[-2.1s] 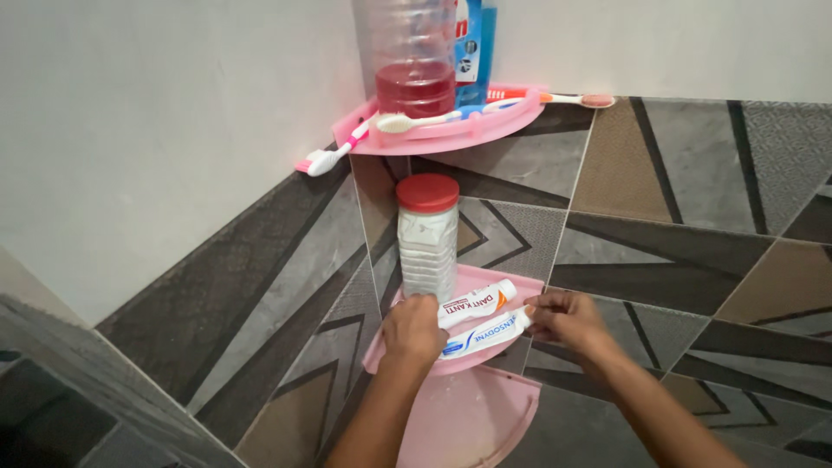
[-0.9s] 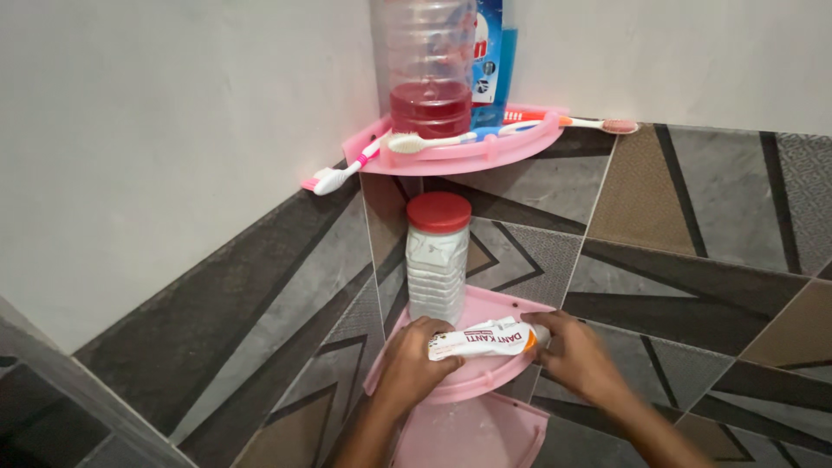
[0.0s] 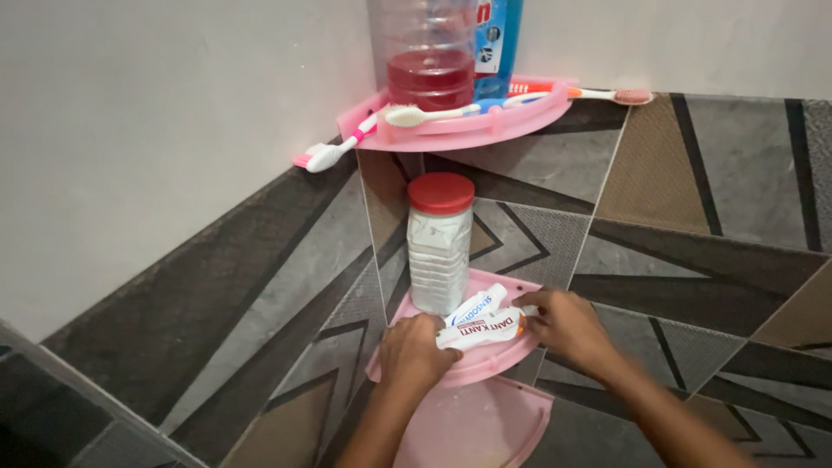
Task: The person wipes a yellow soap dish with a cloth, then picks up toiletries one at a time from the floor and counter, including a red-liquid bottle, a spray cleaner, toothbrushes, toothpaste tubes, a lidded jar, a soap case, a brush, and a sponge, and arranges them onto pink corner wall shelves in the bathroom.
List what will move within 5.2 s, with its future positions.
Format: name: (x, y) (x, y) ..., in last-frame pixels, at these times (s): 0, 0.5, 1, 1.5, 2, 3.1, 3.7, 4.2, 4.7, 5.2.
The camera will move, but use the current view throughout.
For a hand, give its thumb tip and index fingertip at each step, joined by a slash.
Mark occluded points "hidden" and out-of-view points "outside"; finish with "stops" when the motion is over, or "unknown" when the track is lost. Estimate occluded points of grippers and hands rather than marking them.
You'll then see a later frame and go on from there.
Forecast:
white and orange Dant Kanti toothpaste tube: (471, 334) (425, 318) (373, 282) (373, 282) (373, 282) (373, 282) (373, 282) (373, 282) (373, 282) (471, 351)
black razor handle: hidden hidden hidden outside outside outside outside outside (705, 423) (621, 344)
left hand: (457, 355)/(442, 331) (504, 345)/(497, 318) outside outside outside outside outside outside (672, 436)/(671, 418) (579, 377)/(585, 369)
right hand: (529, 325)/(519, 302) (600, 379)/(590, 357) outside outside outside outside outside outside (742, 451)/(742, 444) (650, 362)/(648, 354)

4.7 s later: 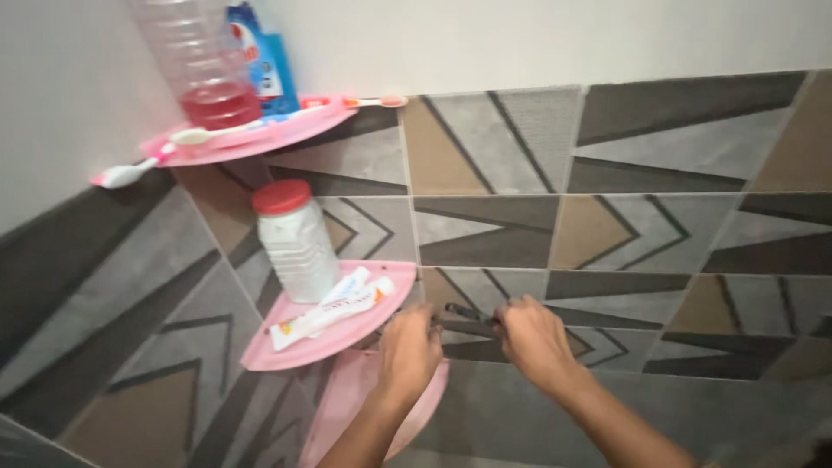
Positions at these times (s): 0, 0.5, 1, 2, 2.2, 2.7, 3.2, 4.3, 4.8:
white and orange Dant Kanti toothpaste tube: (331, 313) (316, 315) (316, 323) (365, 318) stops
black razor handle: (473, 315) (426, 272) (420, 277) (409, 282) (419, 280) stops
left hand: (437, 328)/(435, 314) (367, 301)/(372, 292) (364, 295)/(369, 290) (386, 291)/(392, 285) (430, 294)/(434, 289) (622, 392)/(625, 390) outside outside outside
right hand: (501, 330)/(502, 324) (442, 280)/(440, 274) (437, 283)/(430, 274) (442, 279)/(434, 271) (508, 313)/(500, 305) (674, 453)/(663, 436) outside outside outside

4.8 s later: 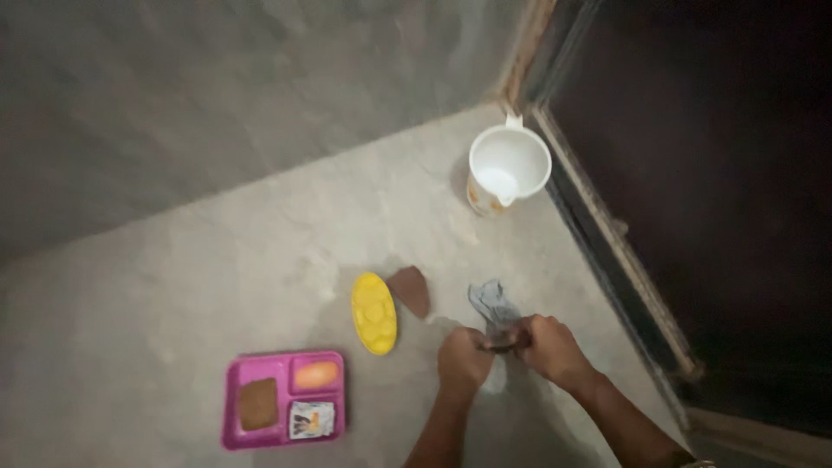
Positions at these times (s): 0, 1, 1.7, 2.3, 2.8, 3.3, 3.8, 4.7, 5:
small black razor head: (502, 344) (115, 260) hidden hidden hidden hidden hidden hidden hidden
left hand: (487, 347)/(485, 344) (91, 271)/(107, 251) unknown
right hand: (517, 349)/(514, 341) (130, 278)/(145, 257) unknown

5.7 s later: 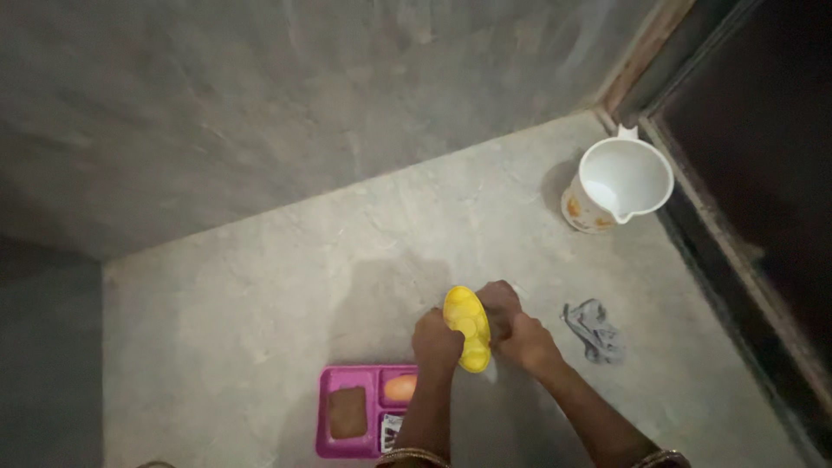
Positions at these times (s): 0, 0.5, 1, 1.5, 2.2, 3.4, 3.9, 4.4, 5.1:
yellow oval scrub brush: (468, 329) (466, 322) (316, 281) outside hidden outside outside outside hidden
left hand: (453, 331)/(446, 320) (446, 327)/(443, 319) (300, 305)/(285, 280) outside outside outside outside outside outside
right hand: (493, 346)/(507, 333) (485, 333)/(487, 313) (381, 275)/(364, 230) outside unknown

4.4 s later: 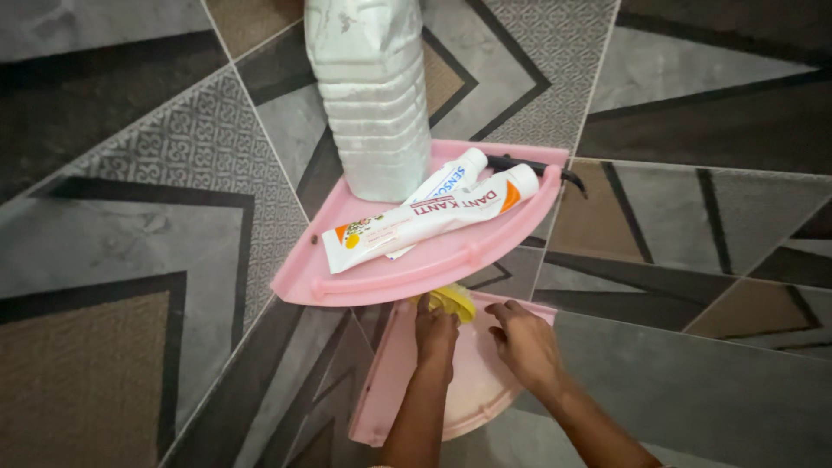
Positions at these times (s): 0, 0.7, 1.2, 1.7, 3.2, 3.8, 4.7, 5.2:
magenta soap case with soaps: outside outside outside outside outside outside (453, 408) (451, 395)
left hand: (450, 317)/(430, 289) (528, 389)/(521, 363) outside outside outside outside (389, 423)/(385, 404) (414, 446)/(399, 416)
right hand: (495, 331)/(489, 308) (617, 422)/(600, 403) outside outside outside outside (526, 411)/(510, 384) (534, 409)/(531, 391)

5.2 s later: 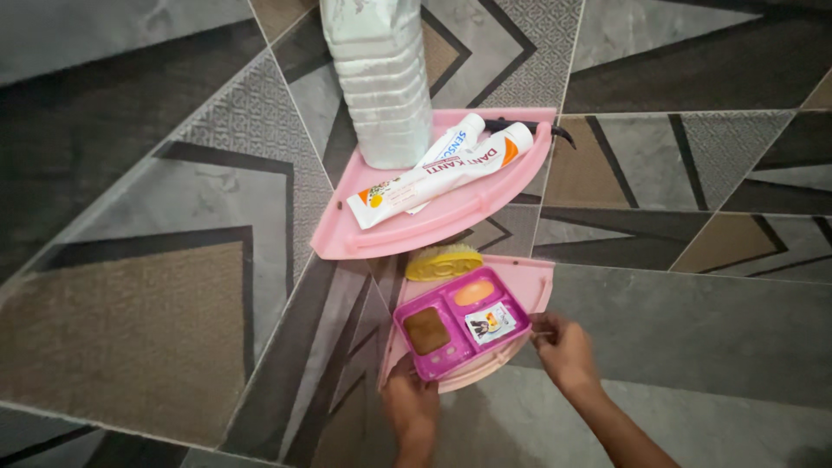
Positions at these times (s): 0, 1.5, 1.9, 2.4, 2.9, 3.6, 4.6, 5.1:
yellow oval scrub brush: (443, 264) (462, 275) (454, 264) stops
magenta soap case with soaps: (462, 322) (471, 337) stops
left hand: (432, 378)/(416, 356) (463, 299)/(465, 286) (647, 390)/(655, 365) outside outside outside outside outside
right hand: (535, 335)/(532, 322) (560, 360)/(556, 337) (732, 436)/(719, 408) outside outside outside outside outside

